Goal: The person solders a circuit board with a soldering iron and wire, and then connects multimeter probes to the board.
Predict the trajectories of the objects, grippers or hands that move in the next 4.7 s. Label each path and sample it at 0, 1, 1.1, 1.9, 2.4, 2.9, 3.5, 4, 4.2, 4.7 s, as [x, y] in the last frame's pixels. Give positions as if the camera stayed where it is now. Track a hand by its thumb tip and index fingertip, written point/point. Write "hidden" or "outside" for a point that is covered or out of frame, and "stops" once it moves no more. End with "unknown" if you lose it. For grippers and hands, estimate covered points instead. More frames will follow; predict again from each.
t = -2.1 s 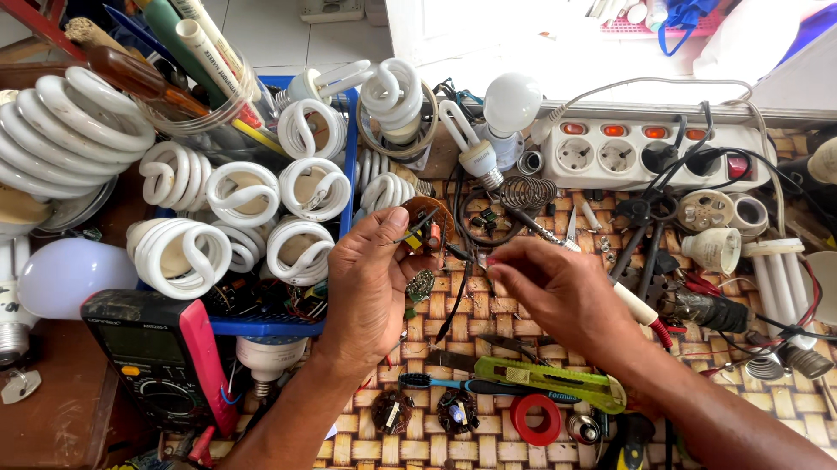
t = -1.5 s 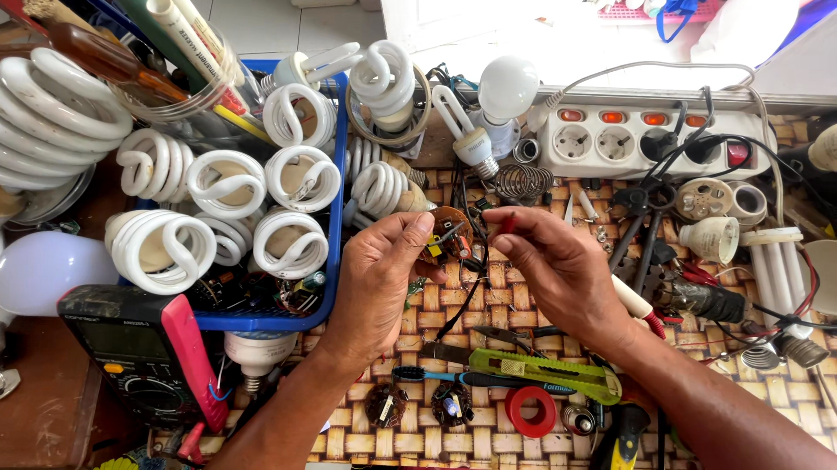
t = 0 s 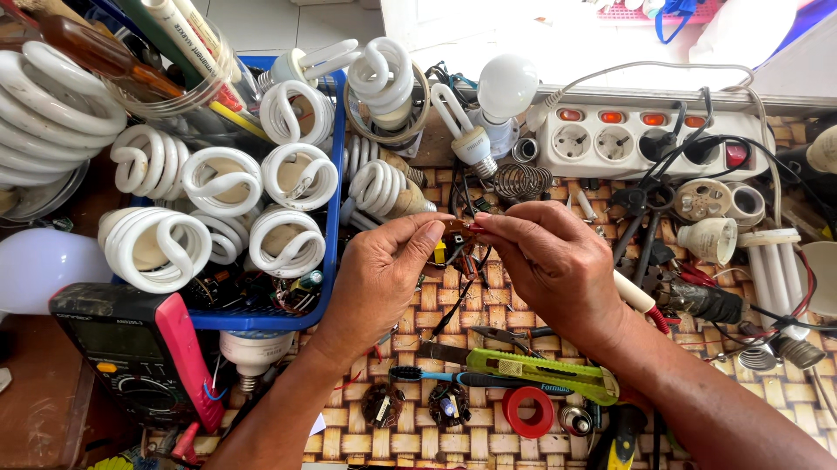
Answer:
round circuit board with yellow transformer: [451, 243] [457, 251] [455, 250] [434, 238] [427, 232] [424, 233] [429, 236] [431, 238] [433, 239] [441, 241]
red alligator clip: [477, 227] [472, 226] [469, 226] [449, 217] [442, 209] [438, 208] [446, 212] [449, 215] stops
black alligator clip: [443, 322] [447, 316] [448, 315] [443, 337] [494, 251] [462, 265] [462, 275] stops
left hand: [436, 218]/[452, 212] [447, 227]/[460, 219] [444, 224]/[457, 217] [418, 212]/[433, 210] [402, 201]/[420, 196] [397, 199]/[416, 192] [408, 210]/[424, 202] [414, 212]/[429, 206] [415, 213]/[432, 208] [422, 215]/[436, 214]
right hand: [486, 224]/[483, 218] [486, 225]/[477, 221] [487, 226]/[476, 222] [458, 329]/[452, 317] [504, 258]/[491, 231] [481, 265]/[481, 258] [487, 278]/[488, 268] [490, 277]/[494, 268] [491, 280]/[491, 271] [484, 283]/[490, 267]

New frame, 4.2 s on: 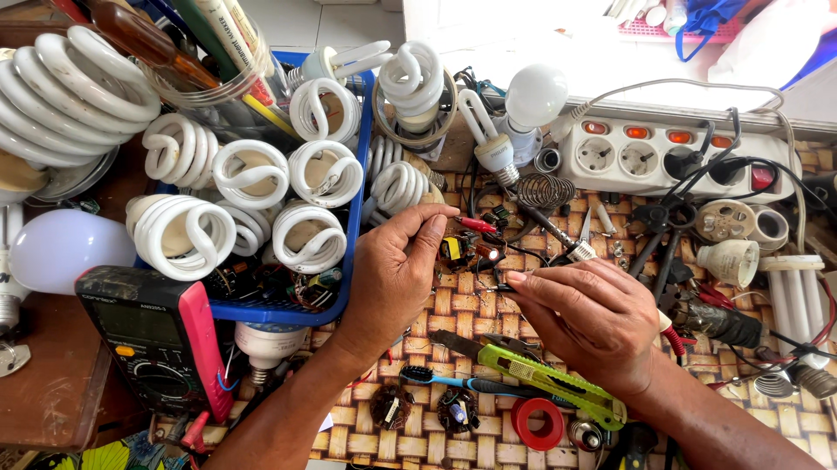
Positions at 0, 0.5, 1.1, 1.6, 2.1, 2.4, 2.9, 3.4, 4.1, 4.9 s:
round circuit board with yellow transformer: [458, 247] [466, 249] [452, 244] [468, 261] [466, 267] [465, 271] [463, 277] [453, 268] hidden hidden
red alligator clip: [477, 225] [479, 225] [472, 222] [490, 244] hidden hidden hidden [476, 258] hidden hidden
black alligator clip: [504, 289] [503, 286] [488, 318] stops
black power plug: [651, 215] [651, 215] [651, 215] [651, 215] [651, 215] [651, 215] [651, 215] hidden hidden [710, 198]
left hand: [442, 220]/[458, 216] [449, 222]/[462, 221] [435, 215]/[451, 207] [466, 238]/[479, 226] [483, 257]/[477, 242] [488, 277]/[490, 264] [484, 274]/[484, 269] [474, 258]/[470, 248] [531, 266]/[529, 260] [597, 254]/[596, 253]
right hand: [515, 291]/[517, 282] [508, 293]/[515, 278] [494, 345]/[501, 299] [482, 289]/[490, 248] [499, 270]/[499, 268] [496, 275]/[495, 266] [517, 267]/[506, 258] [590, 228]/[588, 214] [696, 157]/[687, 157] [684, 197]/[694, 211]

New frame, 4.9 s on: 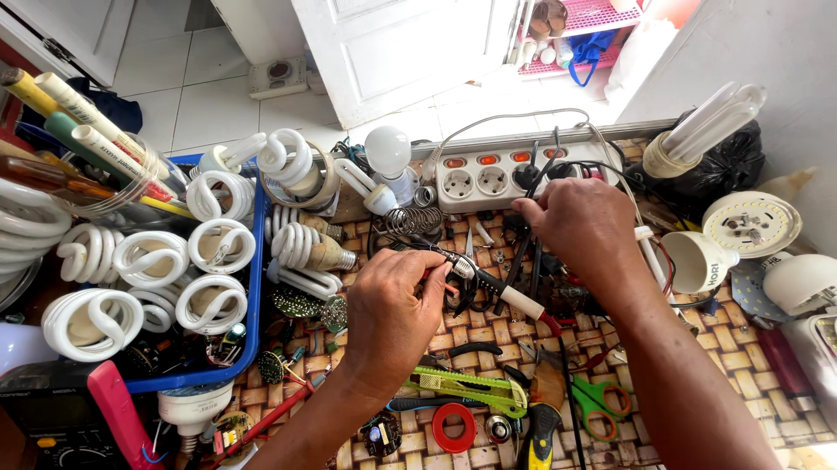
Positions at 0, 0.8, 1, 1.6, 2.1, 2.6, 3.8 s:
round circuit board with yellow transformer: hidden hidden hidden hidden hidden [341, 301] [321, 305]
red alligator clip: hidden hidden hidden hidden [451, 280] hidden [327, 281]
black power plug: [539, 202] [503, 165] [495, 176] [495, 178] [493, 178] [483, 183] [483, 183]
left hand: [445, 265]/[443, 265] [454, 257]/[452, 255] [455, 256]/[453, 254] [456, 257]/[454, 257] [446, 260]/[442, 259] [349, 277]/[349, 274] [319, 268]/[324, 268]
right hand: [522, 206]/[539, 214] [500, 159]/[513, 162] [494, 165]/[511, 167] [488, 167]/[514, 175] [485, 177]/[505, 178] [440, 270]/[437, 269] [417, 297]/[406, 306]

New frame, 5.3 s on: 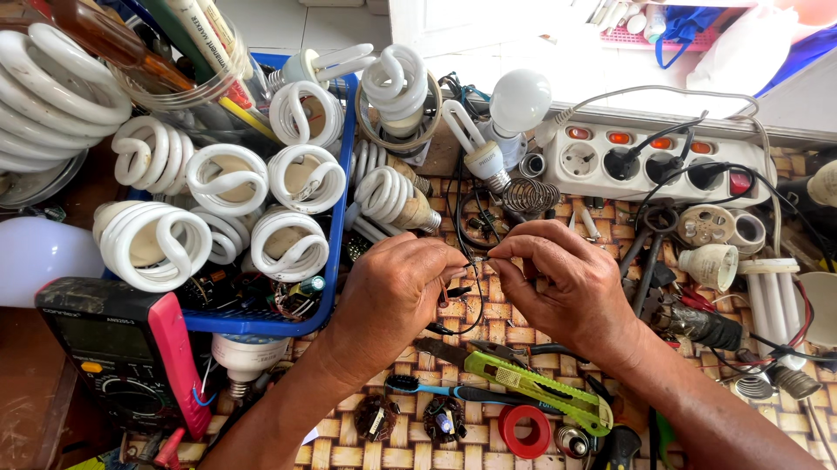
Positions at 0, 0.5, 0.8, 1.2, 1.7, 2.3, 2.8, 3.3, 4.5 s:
round circuit board with yellow transformer: hidden hidden hidden hidden hidden hidden [449, 288] [454, 291] [426, 292]
thin black wire with bare tip: [487, 256] [489, 256] [486, 253] [488, 255] [491, 247] [490, 247] [485, 279] [501, 258] [499, 254]
left hand: [463, 262]/[471, 261] [464, 266]/[471, 266] [464, 266]/[472, 265] [463, 263]/[470, 263] [462, 262]/[472, 262] [463, 260]/[470, 261] [458, 250]/[461, 248] [464, 256]/[462, 249] [452, 352]/[460, 329]
right hand: [498, 251]/[498, 257] [501, 252]/[504, 258] [496, 251]/[499, 255] [501, 247]/[506, 251] [501, 247]/[508, 252] [502, 245]/[505, 245] [495, 277]/[495, 273] [509, 260]/[512, 256] [513, 256]/[513, 256]

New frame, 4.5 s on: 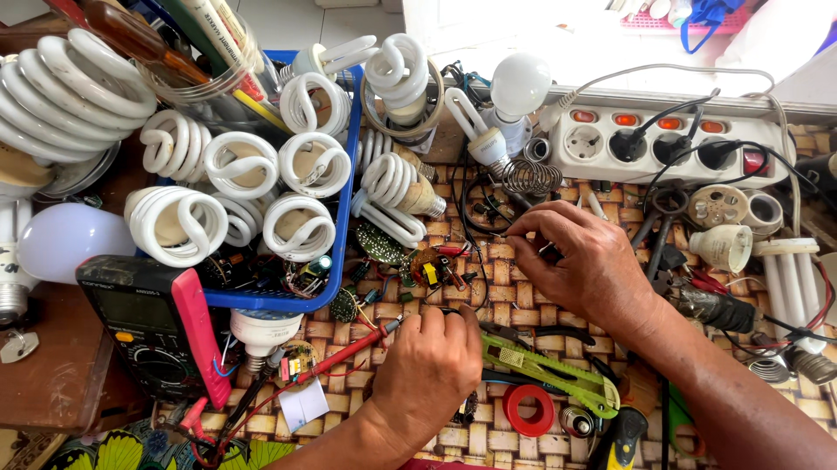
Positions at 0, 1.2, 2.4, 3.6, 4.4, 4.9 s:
black alligator clip: [451, 311] [452, 283] [469, 273] [478, 305] stops
thin black wire with bare tip: [501, 235] [504, 234] [491, 259] [497, 248] [489, 247] [491, 245]
left hand: [457, 332]/[465, 310] [429, 298]/[424, 293] [471, 289]/[464, 280] [451, 277]/[454, 258] [470, 254]/[472, 257] [471, 257]/[475, 259]
right hand: [515, 237]/[515, 237] [518, 236]/[517, 237] [501, 260]/[503, 256] [508, 248]/[507, 241] [503, 244]/[502, 242] [503, 242]/[505, 244]

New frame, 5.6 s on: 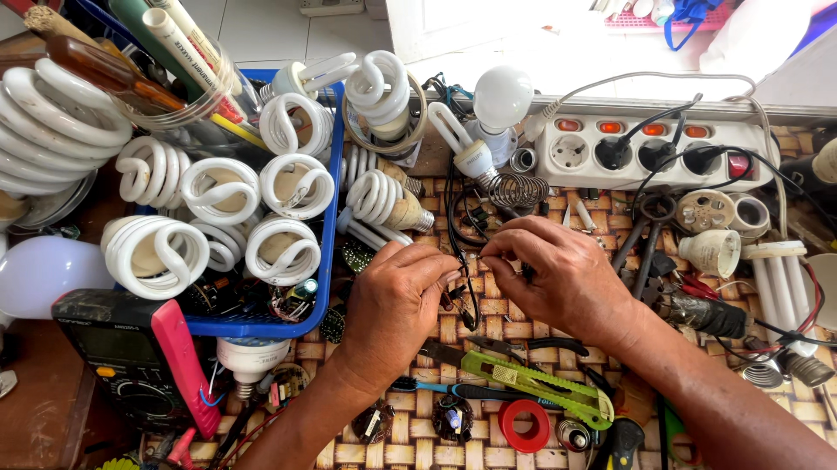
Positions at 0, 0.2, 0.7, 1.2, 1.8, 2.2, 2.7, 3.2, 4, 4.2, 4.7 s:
black alligator clip: [468, 319] [468, 319] [468, 319] [468, 319] [468, 319] [468, 319] [468, 319] [468, 319] [468, 319] [468, 303] [478, 290]
black power plug: [612, 153] [612, 153] [612, 153] [612, 153] [612, 153] [612, 153] [612, 153] [610, 148] [629, 210] stops
thin black wire with bare tip: [477, 256] [478, 256] [481, 249] [485, 267] [490, 266] [497, 262] hidden hidden [489, 240] stops
left hand: [459, 267]/[463, 271] [459, 265]/[460, 271] [458, 264]/[459, 269] [455, 266]/[455, 265] [455, 268]/[458, 265] [452, 276]/[455, 272] [516, 260]/[518, 254] [625, 225]/[618, 204] [439, 252]/[443, 249] [420, 272]/[423, 260] [440, 317]/[420, 293]
right hand: [490, 254]/[491, 254] [494, 250]/[495, 249] [492, 246]/[494, 242] [497, 268]/[497, 265] [500, 267]/[504, 265] [504, 267]/[504, 261] [562, 212]/[561, 208] [618, 152]/[614, 130] [502, 300]/[503, 285] [460, 325]/[472, 308] [484, 299]/[478, 278]

